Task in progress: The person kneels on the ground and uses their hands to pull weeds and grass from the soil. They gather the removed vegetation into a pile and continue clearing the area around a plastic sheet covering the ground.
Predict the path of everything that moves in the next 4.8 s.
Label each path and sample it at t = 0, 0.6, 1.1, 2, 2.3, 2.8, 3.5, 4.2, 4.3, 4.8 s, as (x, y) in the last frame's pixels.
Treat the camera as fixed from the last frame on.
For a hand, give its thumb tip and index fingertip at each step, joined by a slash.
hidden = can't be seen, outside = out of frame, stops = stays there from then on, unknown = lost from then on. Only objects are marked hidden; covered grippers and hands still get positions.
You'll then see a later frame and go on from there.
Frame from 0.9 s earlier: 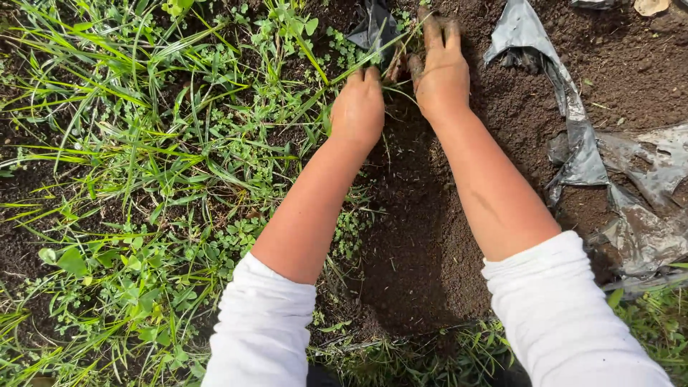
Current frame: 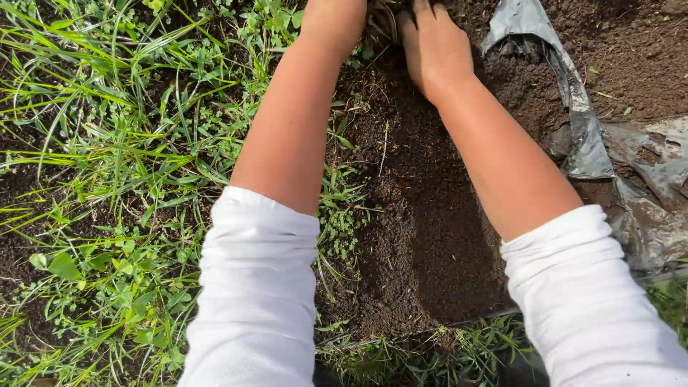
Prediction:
clump of weeds with a brown dead leaf: (387, 22) (383, 81) (362, 62) (396, 169) (389, 171) (436, 144) (413, 174) (494, 110) (480, 94) (497, 195)
tuft of long green grass blades: (378, 71) (388, 84) (357, 78) (390, 195) (397, 208) (409, 166) (411, 204) (420, 191) (417, 170) (411, 220)
left hand: (333, 31)/(360, 12) (354, 94)/(359, 87) (326, 75)/(338, 55) (381, 183)/(375, 170) (372, 201)/(376, 179) (382, 174)/(396, 147) (384, 192)/(387, 146) (392, 186)/(406, 150) (390, 173)/(406, 128) (385, 209)/(397, 176)
right hand: (418, 33)/(403, 8) (394, 103)/(376, 67) (372, 78)/(351, 52) (420, 190)/(400, 169) (416, 190)/(395, 181) (471, 168)/(454, 149) (428, 179)/(417, 172) (518, 142)/(489, 113) (518, 144)/(477, 102) (506, 211)/(501, 174)

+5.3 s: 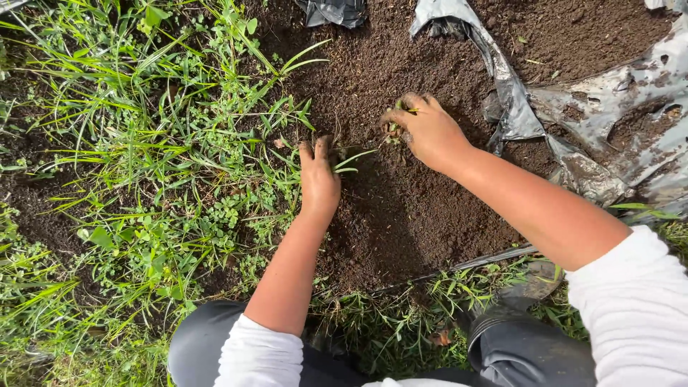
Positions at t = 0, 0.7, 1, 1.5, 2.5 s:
clump of weeds with a brown dead leaf: (398, 125) (433, 126) (411, 184) (476, 168) hidden
tuft of long green grass blades: (346, 164) (373, 175) (393, 227) (430, 215) hidden
left hand: (323, 172)/(323, 139) (357, 182)/(353, 158) (381, 222)/(378, 190) (413, 209)/(419, 174) (637, 309)/outside
right hand: (414, 137)/(390, 122) (457, 145)/(433, 124) (414, 182)/(416, 169) (477, 184)/(464, 168) (655, 347)/(671, 311)

